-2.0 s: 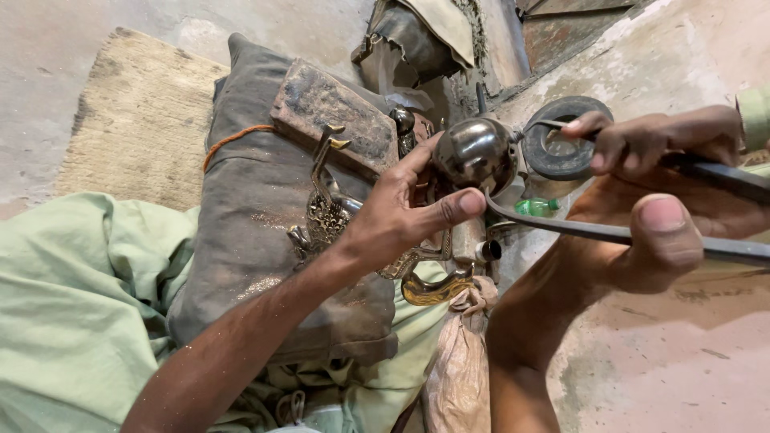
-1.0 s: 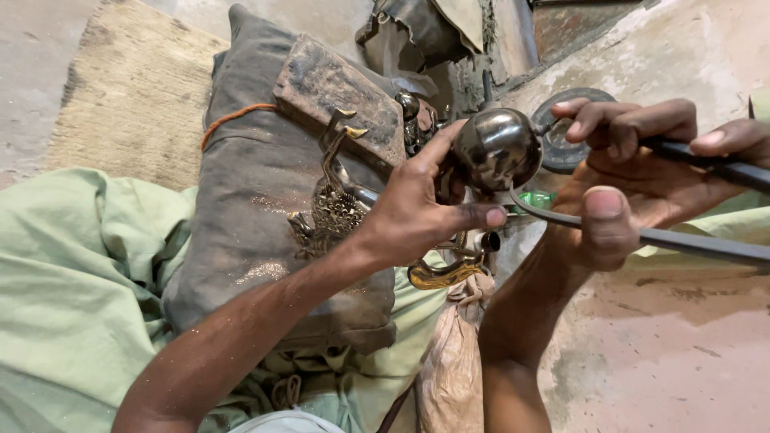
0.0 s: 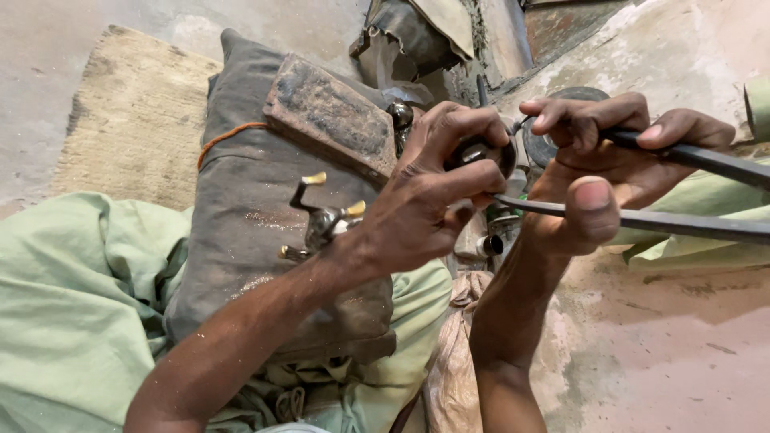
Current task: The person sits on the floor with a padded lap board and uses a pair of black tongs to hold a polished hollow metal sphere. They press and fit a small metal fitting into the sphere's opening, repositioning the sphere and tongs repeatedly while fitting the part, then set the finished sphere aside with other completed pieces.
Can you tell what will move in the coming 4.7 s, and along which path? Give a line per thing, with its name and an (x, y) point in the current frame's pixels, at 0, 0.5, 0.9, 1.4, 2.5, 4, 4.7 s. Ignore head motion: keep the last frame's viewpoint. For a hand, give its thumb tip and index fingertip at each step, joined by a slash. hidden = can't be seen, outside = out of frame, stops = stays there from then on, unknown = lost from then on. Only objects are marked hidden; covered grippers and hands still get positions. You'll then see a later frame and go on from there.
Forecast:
black metal tongs: (686, 224) (710, 255) (756, 261) outside (741, 323) outside outside
metal horse figurine with sphere: (481, 150) (493, 156) (503, 147) (514, 158) (507, 162) (476, 162) (459, 104)
left hand: (479, 201)/(492, 192) (491, 201)/(488, 202) (504, 202)/(506, 199) (528, 235)/(518, 104) (521, 235)/(497, 104) (409, 218)/(443, 183) (401, 161)/(373, 73)
right hand: (589, 183)/(656, 131) (600, 216)/(683, 150) (625, 215)/(717, 138) (685, 269)/outside (586, 244)/(722, 189) (607, 293)/(744, 233) (542, 242)/outside

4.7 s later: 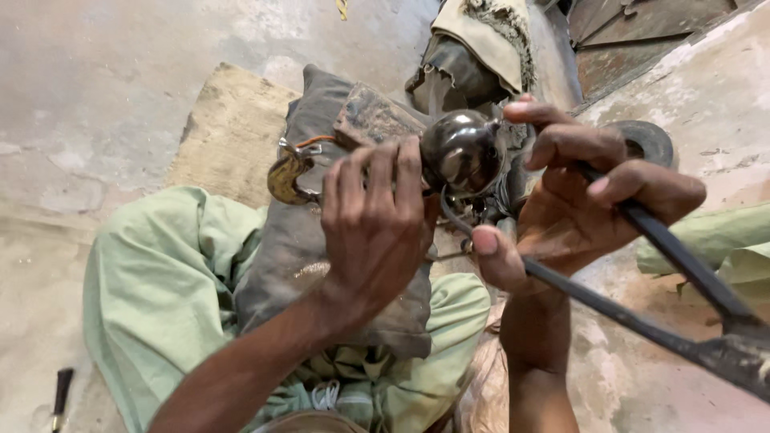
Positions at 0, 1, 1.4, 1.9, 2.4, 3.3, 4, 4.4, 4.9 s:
black metal tongs: (638, 324) (667, 349) (667, 345) (632, 326) (602, 291) (582, 268) (547, 305) (557, 330) (677, 407)
metal horse figurine with sphere: (462, 154) (478, 178) (470, 175) (460, 173) (411, 86) (68, 138) stops
metal horse figurine with sphere: hidden hidden hidden hidden hidden hidden (478, 142) (542, 123) (619, 68)
left hand: (424, 187)/(409, 135) (454, 251)/(458, 181) (440, 207)/(444, 200) (370, 228)/(420, 203) (414, 144)/(402, 100) (96, 141)/(42, 122) (483, 173)/(486, 144) (561, 131)/(581, 90) (621, 127)/(656, 27)
right hand: (483, 230)/(607, 188) (514, 253)/(642, 222) (507, 262)/(637, 233) (506, 267)/(635, 229) (508, 170)/(567, 113) (531, 252)/(554, 235) (520, 286)/(533, 273) (523, 308)/(541, 296) (625, 373)/(656, 339)

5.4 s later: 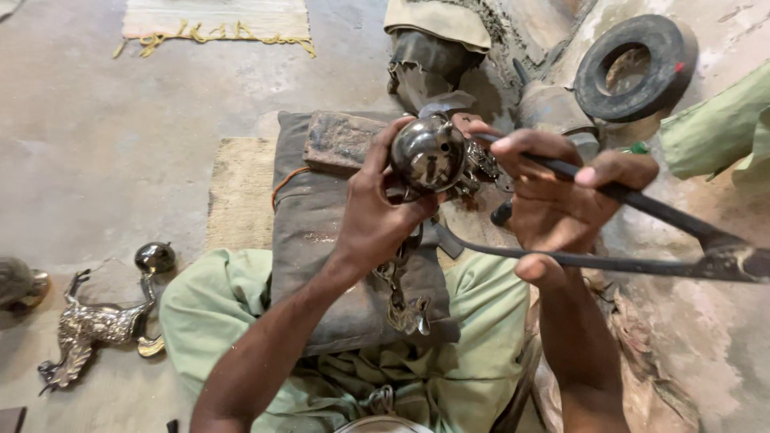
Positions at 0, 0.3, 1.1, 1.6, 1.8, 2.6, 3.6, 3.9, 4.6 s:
black metal tongs: (620, 263) (606, 250) (580, 286) (572, 298) (568, 305) (507, 304) (540, 245) (552, 243) (485, 283)
metal horse figurine with sphere: (428, 154) (428, 153) (422, 154) (410, 169) (408, 178) (332, 164) (377, 147) (369, 142) (359, 191)
left hand: (446, 198)/(411, 118) (443, 196)/(411, 121) (452, 195)/(408, 125) (420, 229)/(428, 144) (387, 227)/(424, 190) (409, 185)/(345, 144) (409, 223)/(418, 147) (420, 210)/(407, 123) (364, 185)/(394, 168)
right hand: (523, 271)/(587, 168) (495, 251)/(570, 152) (450, 230)/(553, 170) (452, 253)/(547, 194) (447, 264)/(537, 200) (395, 251)/(490, 188) (428, 219)/(492, 141) (436, 216)/(483, 139) (385, 255)/(439, 200)

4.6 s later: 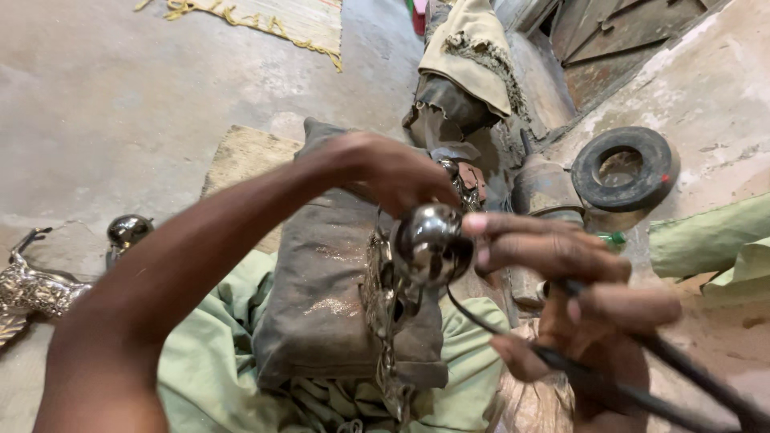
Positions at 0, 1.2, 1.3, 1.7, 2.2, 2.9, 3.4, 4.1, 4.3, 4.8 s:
black metal tongs: (626, 395) (631, 187) (594, 201) (487, 212) (484, 178) (587, 150) (599, 222) (669, 303) (667, 308) (600, 340)
metal horse figurine with sphere: (432, 244) (250, 140) (191, 159) (162, 186) (165, 187) (161, 203) stops
metal horse figurine with sphere: hidden (451, 170) (451, 170) (451, 170) (467, 166) (572, 100) (462, 181) (472, 207) (471, 208) (474, 196)
left hand: (407, 229)/(434, 218) (227, 178)/(234, 131) (177, 191)/(176, 150) (144, 216)/(125, 197) (152, 219)/(134, 203) (480, 178)/(476, 121) (455, 212)/(443, 190) (472, 251)/(455, 202) (472, 247)/(456, 204) (464, 243)/(451, 206)
right hand: (487, 330)/(578, 296) (589, 206)/(600, 182) (564, 214)/(564, 203) (488, 192)/(480, 191) (471, 166)/(466, 164) (575, 166)/(543, 141) (579, 264)/(571, 204) (575, 301)/(627, 208) (566, 302)/(624, 214) (492, 266)/(596, 237)

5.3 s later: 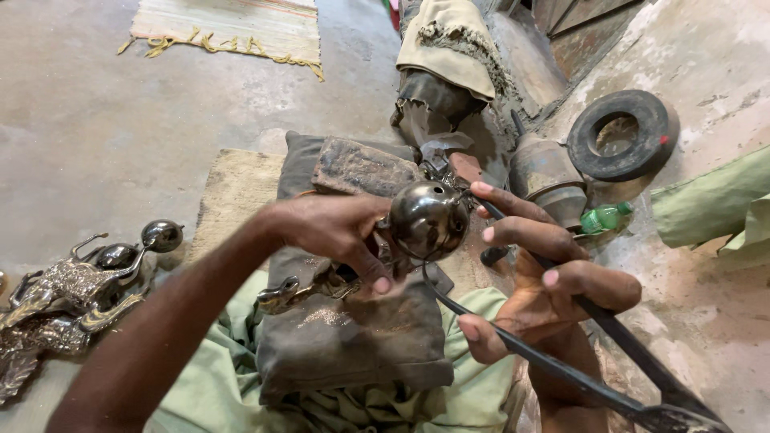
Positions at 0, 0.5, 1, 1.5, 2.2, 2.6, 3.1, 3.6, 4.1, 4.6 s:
black metal tongs: (577, 378) (578, 373) (561, 331) (552, 308) (560, 312) (587, 274) (565, 309) (580, 331) (558, 376) (574, 332)
metal horse figurine with sphere: (428, 220) (432, 212) (420, 189) (406, 182) (410, 183) (412, 183) (406, 181) (415, 202) (410, 236) (382, 216)
left hand: (388, 297)/(425, 245) (357, 259)/(372, 199) (365, 231)/(372, 175) (357, 229)/(366, 168) (360, 219)/(371, 163) (359, 214)/(376, 161) (364, 215)/(372, 154) (381, 217)/(405, 194) (412, 265)/(442, 270) (346, 249)/(388, 228)
right hand: (454, 314)/(560, 274) (454, 300)/(559, 256) (435, 272)/(531, 217) (440, 255)/(535, 194) (438, 266)/(534, 195) (480, 250)/(560, 169) (446, 253)/(546, 188) (453, 283)/(546, 216) (453, 335)/(551, 277) (438, 306)/(517, 232)

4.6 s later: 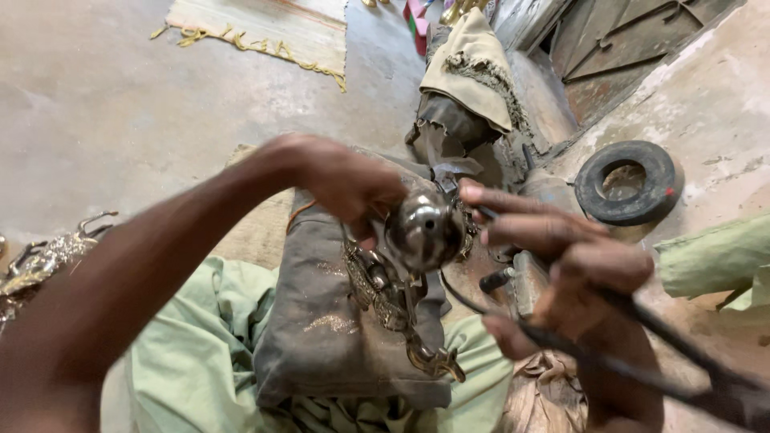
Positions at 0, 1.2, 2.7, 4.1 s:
black metal tongs: (620, 364) (587, 141) (610, 174) (686, 335)
metal horse figurine with sphere: (423, 231) (321, 106) (275, 199) (275, 199)
metal horse figurine with sphere: hidden (459, 206) (559, 105) (474, 225)
left hand: (371, 259)/(411, 243) (306, 153)/(300, 159) (541, 190)/(550, 159) (466, 321)/(460, 248)
right hand: (477, 325)/(568, 262) (549, 176)/(554, 170) (587, 205)/(560, 181) (579, 319)/(644, 234)

